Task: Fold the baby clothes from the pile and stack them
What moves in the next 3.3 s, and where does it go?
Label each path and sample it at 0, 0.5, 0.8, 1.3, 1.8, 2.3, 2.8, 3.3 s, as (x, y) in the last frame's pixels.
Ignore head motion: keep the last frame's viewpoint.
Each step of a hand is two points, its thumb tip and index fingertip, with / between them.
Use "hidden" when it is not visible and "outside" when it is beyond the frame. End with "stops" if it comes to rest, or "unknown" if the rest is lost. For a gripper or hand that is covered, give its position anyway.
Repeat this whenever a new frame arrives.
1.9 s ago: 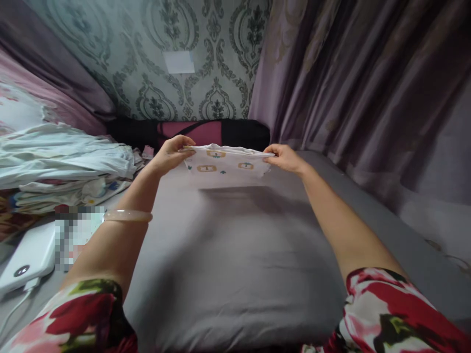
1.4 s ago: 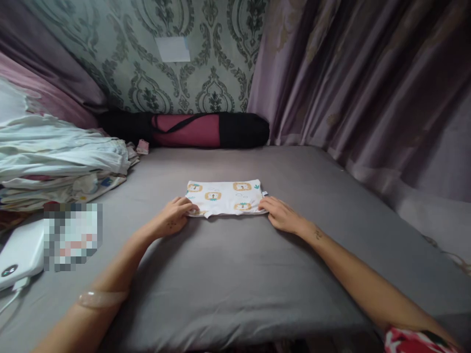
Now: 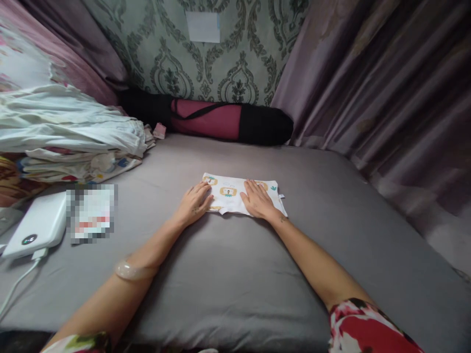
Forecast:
left hand: (211, 197)/(212, 189) (209, 196)/(211, 188) (207, 195)/(210, 188) (198, 189)/(203, 187) (190, 187)/(196, 184) (192, 188)/(198, 183) (212, 198)/(216, 191) (214, 200)/(215, 191)
right hand: (241, 194)/(245, 183) (223, 189)/(228, 180) (222, 191)/(227, 181) (210, 190)/(215, 179) (195, 187)/(202, 176) (205, 185)/(207, 175) (225, 191)/(230, 180) (238, 191)/(244, 182)

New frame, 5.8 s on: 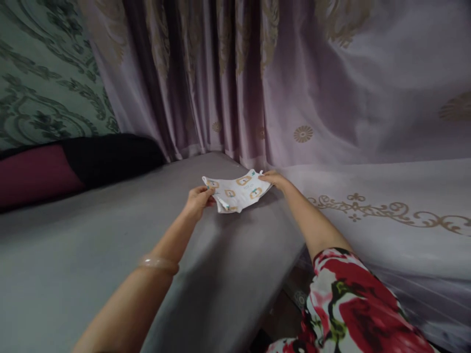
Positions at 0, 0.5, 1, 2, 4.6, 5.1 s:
white baby garment with orange lion print: (235, 193) (245, 194) (245, 194) (245, 193) (214, 206) (214, 206)
left hand: (219, 187)/(215, 190) (227, 199)/(227, 199) (232, 202)/(220, 195) (214, 207)/(213, 209) unknown
right hand: (252, 179)/(255, 181) (269, 181)/(267, 182) (268, 180)/(267, 179) (230, 193)/(230, 186) unknown

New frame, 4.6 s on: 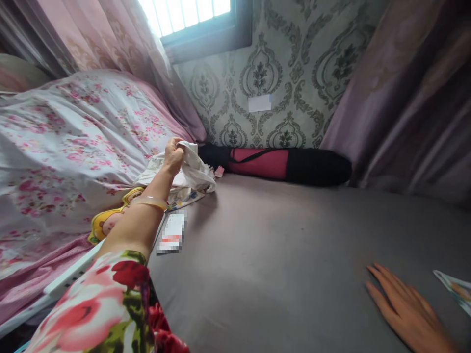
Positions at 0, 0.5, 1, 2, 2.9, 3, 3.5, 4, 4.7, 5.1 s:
white long-sleeved baby shirt with bear: hidden (237, 187) (296, 227) (312, 261) (308, 252) (308, 252) (308, 251) (310, 252) (307, 248) (312, 216)

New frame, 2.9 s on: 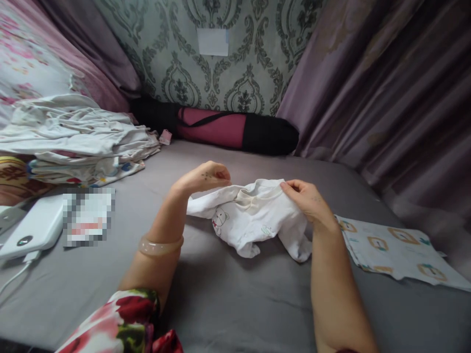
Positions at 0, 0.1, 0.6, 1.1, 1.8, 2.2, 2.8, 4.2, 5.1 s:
white long-sleeved baby shirt with bear: (252, 216) (252, 215) (252, 215) (254, 215) (251, 213) (254, 186) (256, 173) (255, 187) (256, 164)
left hand: (231, 184)/(230, 183) (230, 187)/(229, 185) (238, 193)/(238, 190) (247, 184)/(247, 184) (241, 173)/(236, 176) (219, 108)/(215, 117) (217, 98)/(214, 101) (221, 124)/(215, 131) (229, 100)/(226, 111)
right hand: (279, 183)/(280, 189) (279, 183)/(280, 189) (280, 184)/(281, 188) (285, 184)/(284, 186) (288, 186)/(287, 189) (324, 138)/(313, 141) (317, 118)/(308, 129) (324, 145)/(314, 150) (316, 109)/(309, 121)

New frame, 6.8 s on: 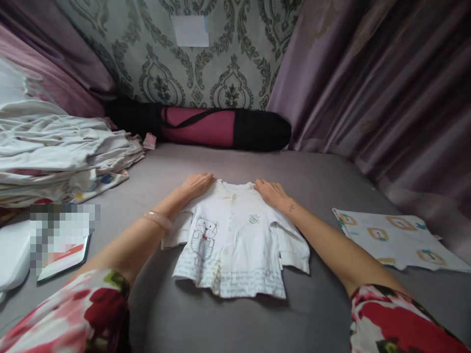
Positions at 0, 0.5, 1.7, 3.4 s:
white long-sleeved baby shirt with bear: (234, 235) (233, 221) (233, 214) (231, 211)
left hand: (216, 180)/(210, 183) (219, 170)/(215, 175) (242, 182)/(244, 179) (277, 213)/(276, 201)
right hand: (254, 187)/(257, 189) (250, 177)/(249, 177) (291, 198)/(292, 209) (319, 199)/(318, 195)

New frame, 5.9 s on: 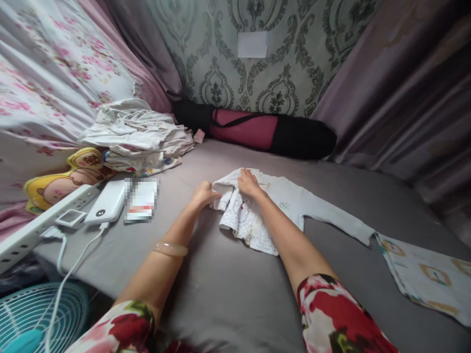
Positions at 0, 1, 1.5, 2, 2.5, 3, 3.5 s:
left hand: (219, 193)/(215, 194) (203, 176)/(196, 177) (200, 165)/(194, 164) (208, 178)/(205, 178) (228, 231)/(219, 227) (227, 221)/(223, 216) (209, 219)/(213, 212)
right hand: (241, 178)/(241, 170) (236, 180)/(241, 171) (236, 181)/(241, 171) (246, 174)/(248, 167) (302, 250)/(300, 240) (293, 257)/(298, 244) (312, 265)/(302, 249)

